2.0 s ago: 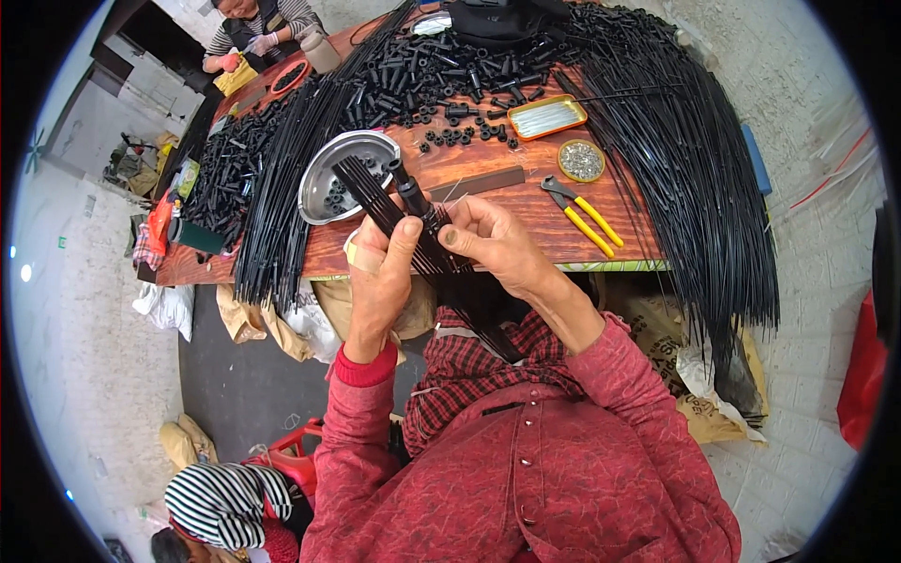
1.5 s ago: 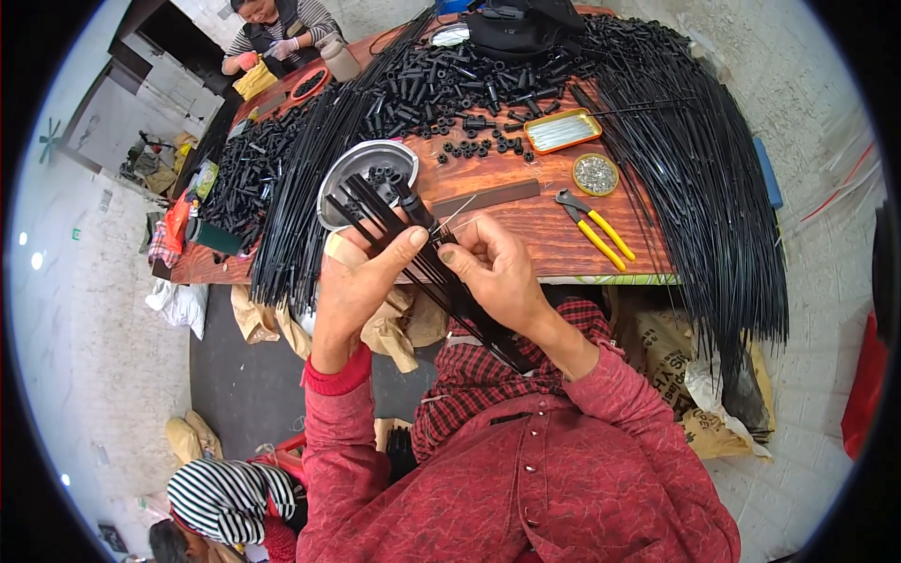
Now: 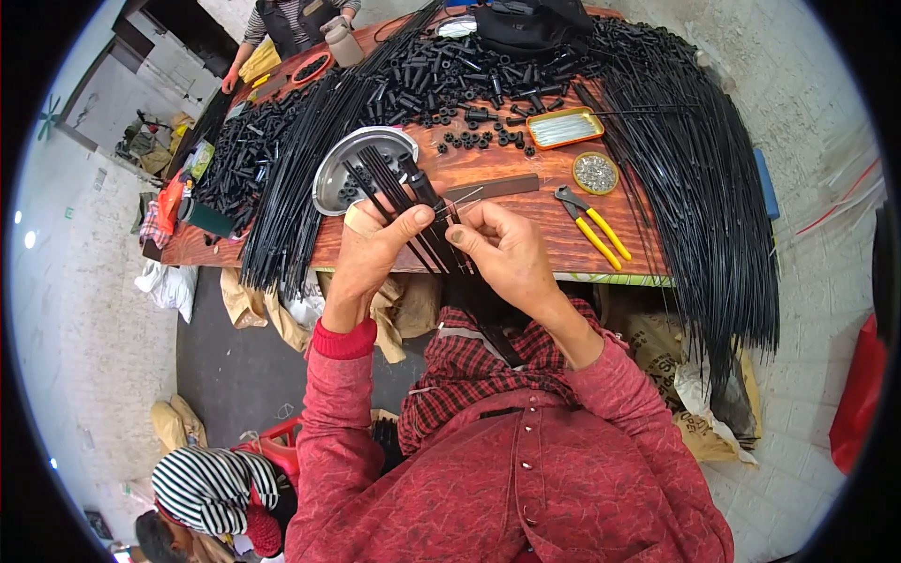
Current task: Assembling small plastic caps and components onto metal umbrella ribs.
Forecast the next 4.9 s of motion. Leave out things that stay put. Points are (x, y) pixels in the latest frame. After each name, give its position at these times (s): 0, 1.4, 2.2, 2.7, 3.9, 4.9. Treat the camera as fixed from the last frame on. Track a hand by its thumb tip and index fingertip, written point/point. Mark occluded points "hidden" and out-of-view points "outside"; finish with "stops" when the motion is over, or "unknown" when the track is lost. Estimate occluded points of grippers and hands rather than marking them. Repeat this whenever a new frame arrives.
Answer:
right hand: (451, 227)/(462, 232) (458, 223)/(468, 226) (457, 228)/(462, 226) (459, 231)/(465, 233) (455, 246)/(474, 235) (466, 249)/(463, 220)

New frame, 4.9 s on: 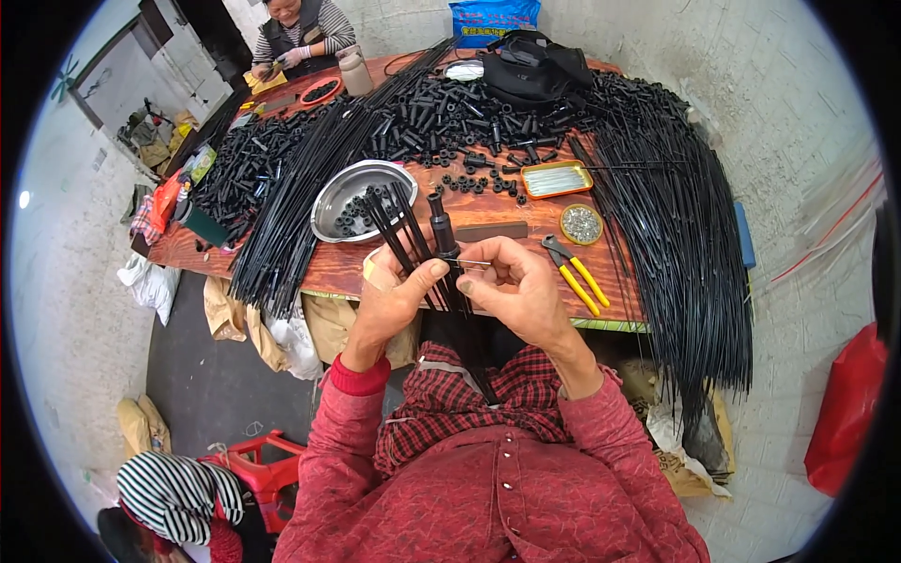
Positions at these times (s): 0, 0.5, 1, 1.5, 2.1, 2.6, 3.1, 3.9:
right hand: (461, 287)/(461, 260) (473, 281)/(465, 264) (471, 270)/(465, 255) (471, 266)/(465, 263) (468, 274)/(464, 263) (480, 266)/(481, 259) (458, 294)/(475, 265) (453, 284)/(460, 285)

